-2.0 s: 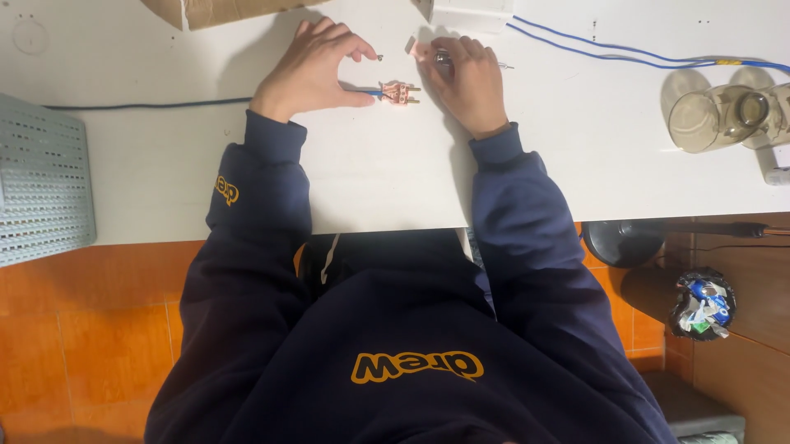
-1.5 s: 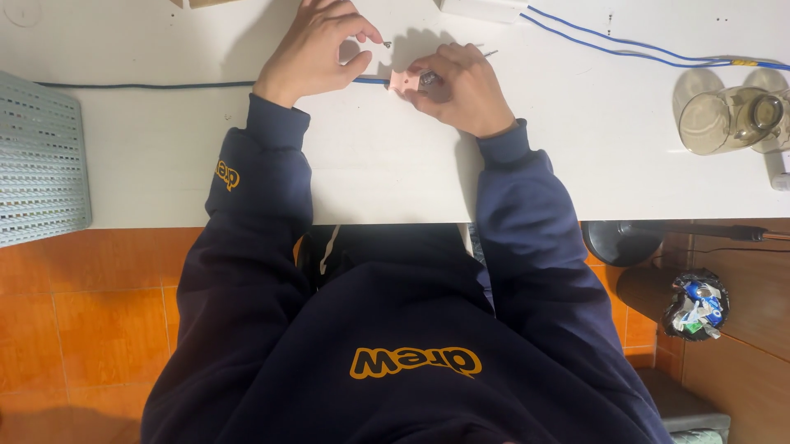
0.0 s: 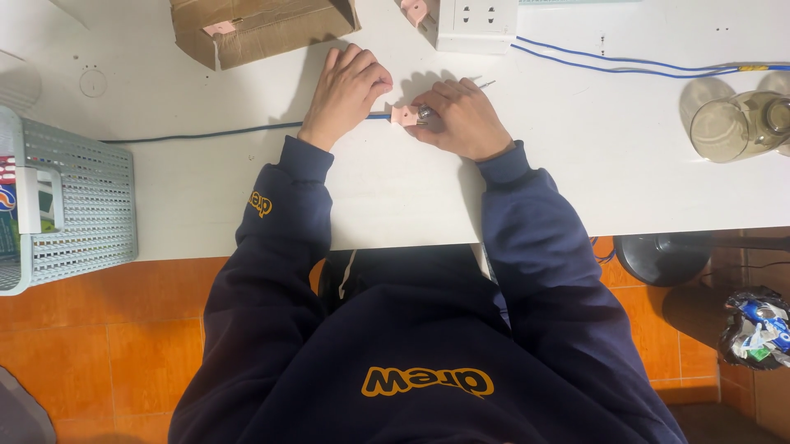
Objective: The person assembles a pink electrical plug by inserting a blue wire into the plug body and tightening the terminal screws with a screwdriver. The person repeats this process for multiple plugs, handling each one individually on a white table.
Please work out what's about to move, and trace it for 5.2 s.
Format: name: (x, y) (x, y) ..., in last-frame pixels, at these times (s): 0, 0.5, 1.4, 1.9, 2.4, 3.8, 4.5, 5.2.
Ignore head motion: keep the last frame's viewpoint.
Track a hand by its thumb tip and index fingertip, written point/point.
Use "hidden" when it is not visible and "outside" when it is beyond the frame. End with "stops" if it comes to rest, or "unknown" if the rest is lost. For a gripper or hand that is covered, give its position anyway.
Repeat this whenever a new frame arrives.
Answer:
pink two-pin plug: (404, 117) (406, 114) (407, 98) (381, 49) (377, 34) (396, 61) (386, 61) (337, 27)
pink plug cover: (405, 115) (407, 113) (408, 96) hidden hidden hidden hidden hidden
clear-handled screwdriver: (437, 109) (435, 107) (442, 99) (442, 85) (421, 81) (418, 86) (415, 71) (429, 53)
dark blue cable: (235, 131) (233, 129) (239, 133) (236, 141) (234, 140) (205, 120) (181, 119) (187, 136)
left hand: (387, 82)/(379, 88) (406, 105)/(401, 110) (402, 93)/(405, 88) (380, 55)/(373, 42) (371, 50)/(369, 32) (390, 71)/(396, 72) (384, 70)/(387, 71) (323, 31)/(331, 45)
right hand: (411, 124)/(418, 108) (407, 123)/(419, 107) (409, 110)/(416, 86) (433, 94)/(413, 74) (398, 88)/(392, 85) (399, 79)/(397, 74) (387, 68)/(397, 59) (415, 47)/(428, 49)

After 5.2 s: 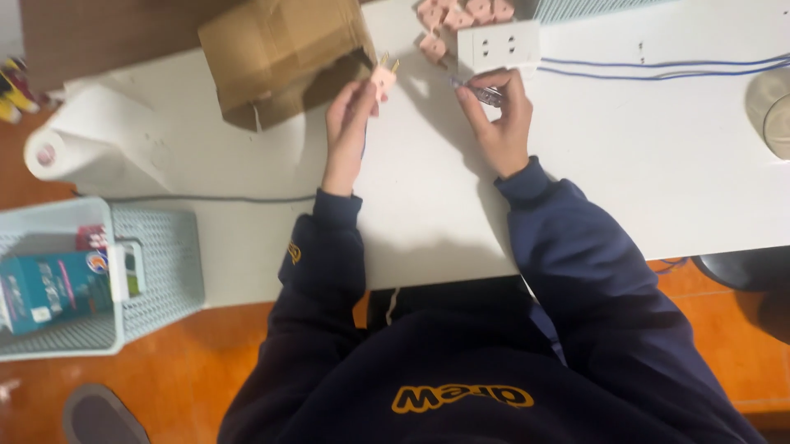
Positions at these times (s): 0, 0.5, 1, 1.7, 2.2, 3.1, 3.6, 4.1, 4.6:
pink two-pin plug: (383, 79) (380, 75) (386, 78) (391, 82) (388, 91) (397, 81) stops
clear-handled screwdriver: (479, 92) (437, 97) (429, 95) (437, 92) stops
dark blue cable: (253, 200) (254, 196) (256, 196) (256, 199) (275, 207) (282, 196) (287, 191) stops
left hand: (369, 86)/(377, 96) (370, 85)/(376, 78) (374, 90)/(376, 83) (387, 99)/(383, 98) (387, 107)/(381, 102) (393, 98)/(391, 96) stops
right hand: (463, 89)/(477, 88) (438, 103)/(439, 92) (437, 100)/(432, 96) (444, 99)/(445, 91) unknown

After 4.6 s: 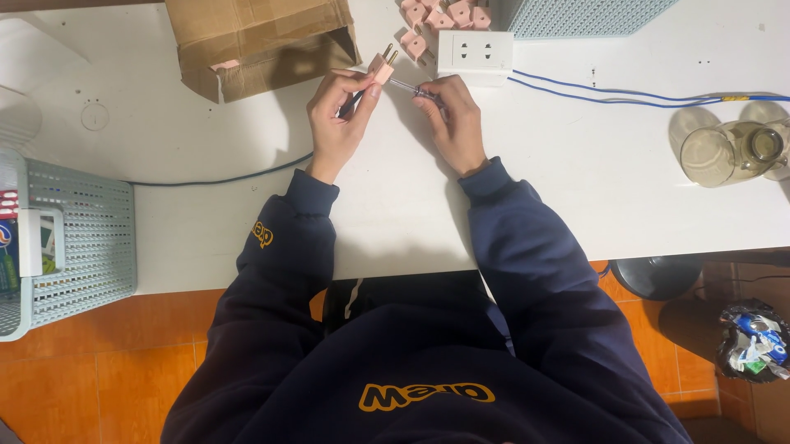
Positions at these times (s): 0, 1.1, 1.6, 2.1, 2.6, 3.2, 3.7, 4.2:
pink two-pin plug: (381, 69) (377, 67) (377, 71) (373, 70) (390, 85) (371, 72) (370, 98) (385, 124)
clear-handled screwdriver: (420, 92) (416, 98) (410, 100) (405, 99) (418, 109) (418, 109) hidden hidden
white socket box: (475, 55) (475, 55) (475, 55) (475, 55) (481, 56) (458, 80) (405, 137) (412, 139)
dark blue cable: (253, 174) (253, 174) (251, 175) (250, 169) (250, 165) (244, 167) (245, 159) (240, 164)
left hand: (374, 87)/(370, 89) (369, 87)/(366, 90) (366, 87)/(364, 90) (365, 84)/(363, 80) (377, 91)/(385, 88) (358, 84)/(364, 76) (338, 100)/(368, 103) (378, 122)/(384, 137)
right hand: (419, 98)/(419, 93) (412, 105)/(417, 101) (411, 108)/(412, 113) (414, 107)/(417, 95) (447, 75)/(456, 46) (436, 111)/(459, 53) (390, 167)/(400, 110) (390, 166)/(401, 110)

